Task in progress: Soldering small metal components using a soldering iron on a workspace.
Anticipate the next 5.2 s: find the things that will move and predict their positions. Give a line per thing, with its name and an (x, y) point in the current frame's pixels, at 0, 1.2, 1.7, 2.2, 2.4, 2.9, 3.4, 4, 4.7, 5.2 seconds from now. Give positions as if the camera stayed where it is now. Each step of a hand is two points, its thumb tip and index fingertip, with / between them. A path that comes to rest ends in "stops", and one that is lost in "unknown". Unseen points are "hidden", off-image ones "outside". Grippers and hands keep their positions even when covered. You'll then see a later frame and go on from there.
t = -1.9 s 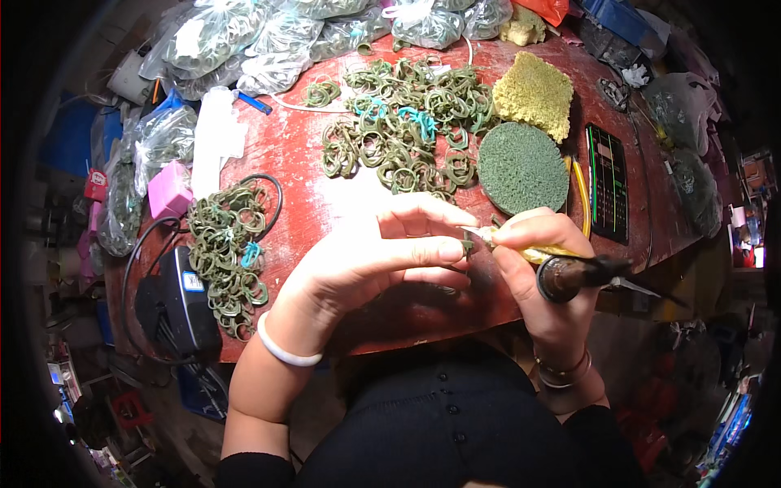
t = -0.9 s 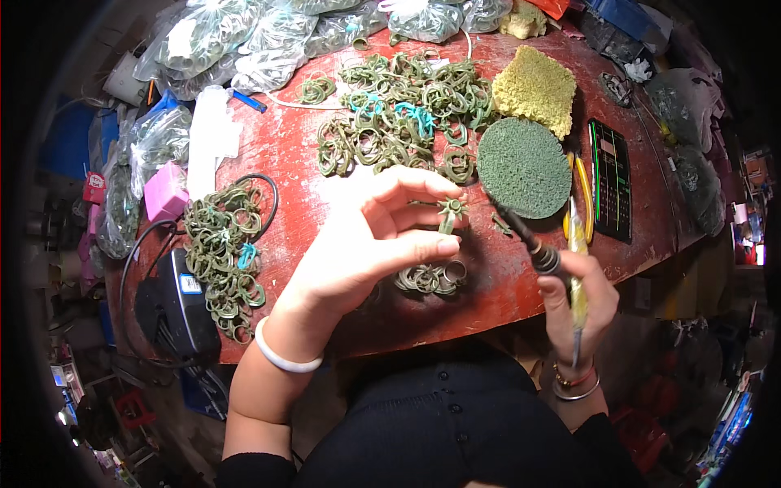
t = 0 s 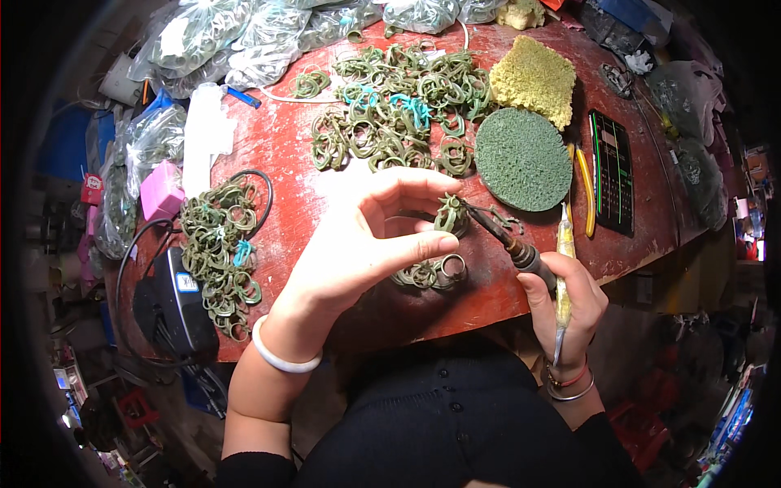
soldering iron: (520, 251) (521, 250) (601, 149) (630, 219) (648, 233) (530, 256) (517, 246) (454, 178) (505, 160) (601, 205)
yellow-wrapped carving knife: (564, 281) (563, 280) (627, 198) (612, 219) (570, 227) (548, 252) (545, 238) (516, 218) (557, 223) (581, 215)
green star-topped ring: (450, 213) (451, 212) (450, 214) (445, 205) (447, 206) (450, 212) (442, 211) (409, 218) (420, 227) hidden
left hand: (451, 246)/(454, 188) (447, 244)/(451, 187) (443, 244)/(452, 181) (441, 235)/(448, 175) (440, 218)/(450, 178) (427, 194)/(456, 187) (416, 190)/(450, 179) (372, 162)/(432, 204) (462, 239)/(465, 200) (443, 216)/(454, 199)
right hand: (521, 274)/(543, 261) (520, 273)/(543, 260) (611, 179)/(623, 162) (580, 236)/(587, 179) (568, 229)/(550, 189) (500, 238)/(492, 203) (503, 231)/(484, 202) (471, 220)/(488, 190) (484, 206)/(508, 178) (533, 199)/(525, 196)

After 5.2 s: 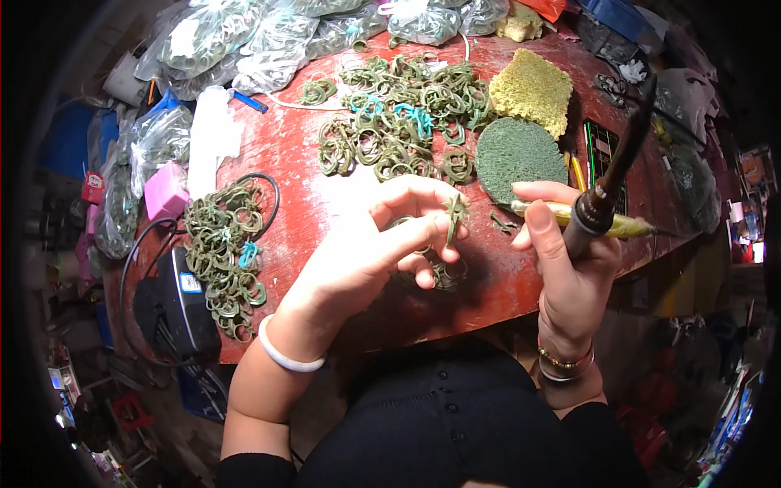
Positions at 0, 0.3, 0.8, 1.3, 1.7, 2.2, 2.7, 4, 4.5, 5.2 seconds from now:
soldering iron: (594, 207) (564, 199) (602, 188) (611, 170) (612, 201) (583, 219) (547, 209) (556, 209) (557, 214) (553, 201)
yellow-wrapped carving knife: (576, 217) (575, 211) (570, 205) (565, 199) (575, 213) (567, 224) (567, 220) (567, 218) (568, 221) (562, 218)
green star-topped ring: hidden hidden hidden (419, 240) (419, 234) (404, 218) (406, 213) hidden (403, 215) (407, 214)
green star-topped ring: (455, 216) (459, 224) (466, 238) (470, 242) (466, 227) (451, 209) (452, 212) (445, 210) stops
left hand: (448, 219)/(456, 204) (452, 223)/(462, 210) (453, 224)/(479, 222) (458, 241)/(475, 228) (463, 246)/(472, 211) (448, 215)/(457, 198) (439, 207)/(454, 196) (438, 206)/(460, 189) (442, 206)/(458, 188) (456, 218)/(455, 184)
right hand: (532, 203)/(524, 200) (511, 216)/(505, 209) (529, 221)/(529, 193) (549, 211)/(531, 206) (528, 217)/(528, 201) (508, 228)/(516, 211) (502, 220)/(512, 196) (500, 220)/(510, 197) (497, 222)/(505, 201) (499, 209)/(485, 213)

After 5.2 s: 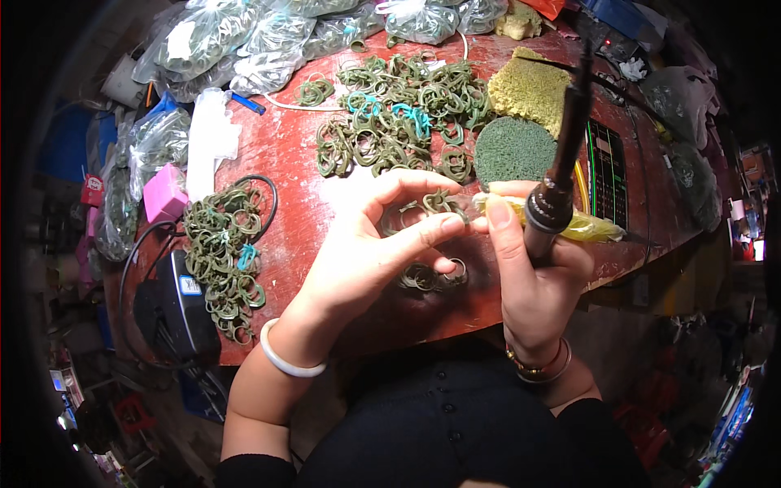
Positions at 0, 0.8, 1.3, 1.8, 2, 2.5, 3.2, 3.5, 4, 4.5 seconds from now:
soldering iron: (552, 203) (536, 212) (544, 199) (549, 203) (547, 200) (572, 212) (530, 251) (513, 260) (506, 260) (513, 261)
yellow-wrapped carving knife: (561, 220) (561, 229) (561, 218) (566, 222) (566, 219) (580, 231) (569, 278) (555, 286) stops
green star-topped ring: (444, 206) (443, 211) (445, 213) (447, 212) (447, 208) (425, 213) (429, 217) (436, 224) (436, 225) hidden
left hand: (454, 220)/(452, 186) (455, 229)/(455, 193) (455, 228)/(449, 193) (453, 227)/(448, 194) (449, 224)/(449, 185) (444, 230)/(443, 194) (440, 230)/(457, 206) (446, 237)/(459, 213) (445, 238)/(460, 216) unknown
right hand: (497, 211)/(482, 215) (500, 212)/(504, 197) (503, 211)/(502, 199) (507, 212)/(510, 197) (510, 207)/(507, 197) (521, 216)/(540, 183) (529, 268)/(551, 254) (513, 280)/(535, 264) stops

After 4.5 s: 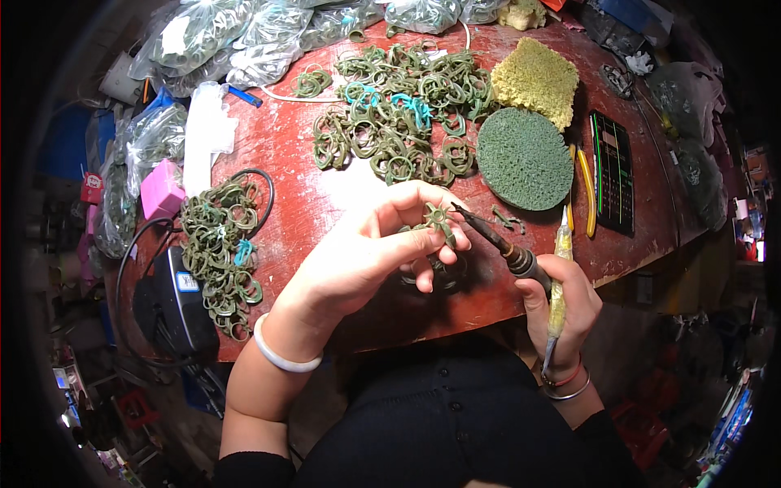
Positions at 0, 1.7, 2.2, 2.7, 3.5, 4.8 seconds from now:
soldering iron: (516, 257) (509, 261) (511, 258) (596, 145) (494, 148) (651, 181)
yellow-wrapped carving knife: (559, 287) (556, 288) (555, 288) (623, 196) (550, 212) (573, 193)
green star-topped ring: hidden (441, 209) (441, 211) (429, 217) (417, 209) (406, 214)
green star-topped ring: (458, 160) (458, 160) (458, 160) (458, 160) (458, 160) (456, 202)
right hand: (513, 278)/(538, 263) (510, 280)/(536, 264) (511, 278)/(536, 264) (611, 176)/(621, 164) (507, 196)/(527, 169) (568, 192)/(540, 165)

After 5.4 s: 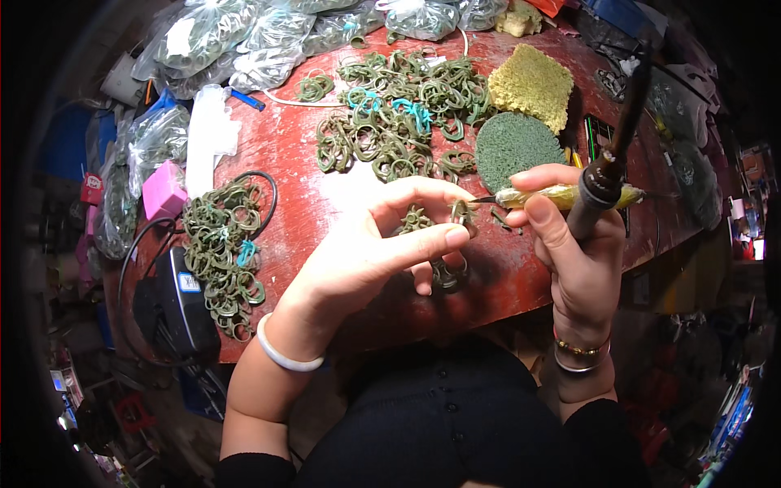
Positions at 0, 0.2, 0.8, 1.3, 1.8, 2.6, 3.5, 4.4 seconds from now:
soldering iron: (603, 178) (586, 175) (594, 165) (551, 196) (573, 204) (564, 231) (550, 194) (600, 194)
yellow-wrapped carving knife: (565, 196) (557, 193) (551, 198) (554, 208) (559, 217) (560, 227) (556, 203) (580, 205)
green star-topped ring: (414, 221) (414, 222) (423, 241) (426, 238) (418, 229) (427, 239) (430, 238) (413, 226)
green star-topped ring: (461, 216) (460, 219) (463, 243) (460, 234) (455, 222) (460, 239) (461, 230) (445, 222)
left hand: (459, 235)/(467, 199) (457, 237)/(466, 203) (467, 256)/(483, 223) (460, 249)/(470, 219) (455, 235)/(466, 203) (461, 249)/(470, 223) (458, 248)/(468, 218) (450, 234)/(461, 207)
right hand: (529, 199)/(523, 176) (524, 199)/(518, 177) (524, 218)/(514, 191) (500, 229)/(497, 212) (507, 229)/(508, 209) (506, 239)/(509, 223) (502, 216)/(497, 204) (533, 209)/(535, 184)

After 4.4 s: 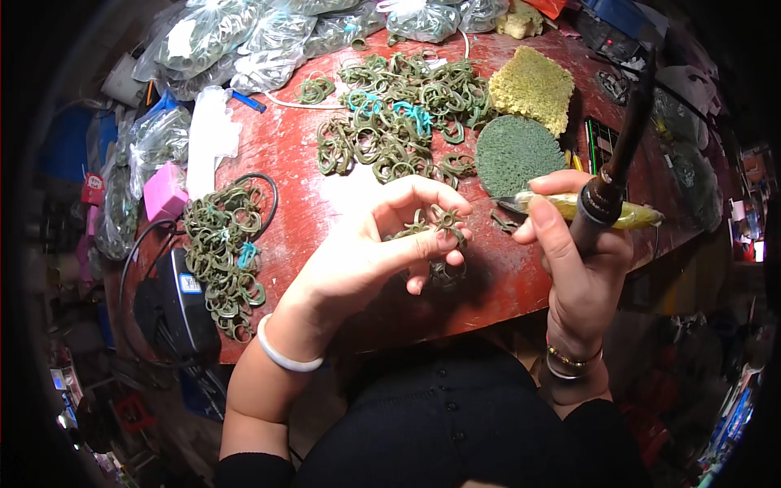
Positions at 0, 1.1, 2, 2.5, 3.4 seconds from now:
soldering iron: (602, 198) (524, 262) (521, 263) (520, 264) (532, 262)
yellow-wrapped carving knife: (581, 209) (563, 286) stops
right hand: (534, 212)/(537, 188) (521, 282)/(542, 264) unknown

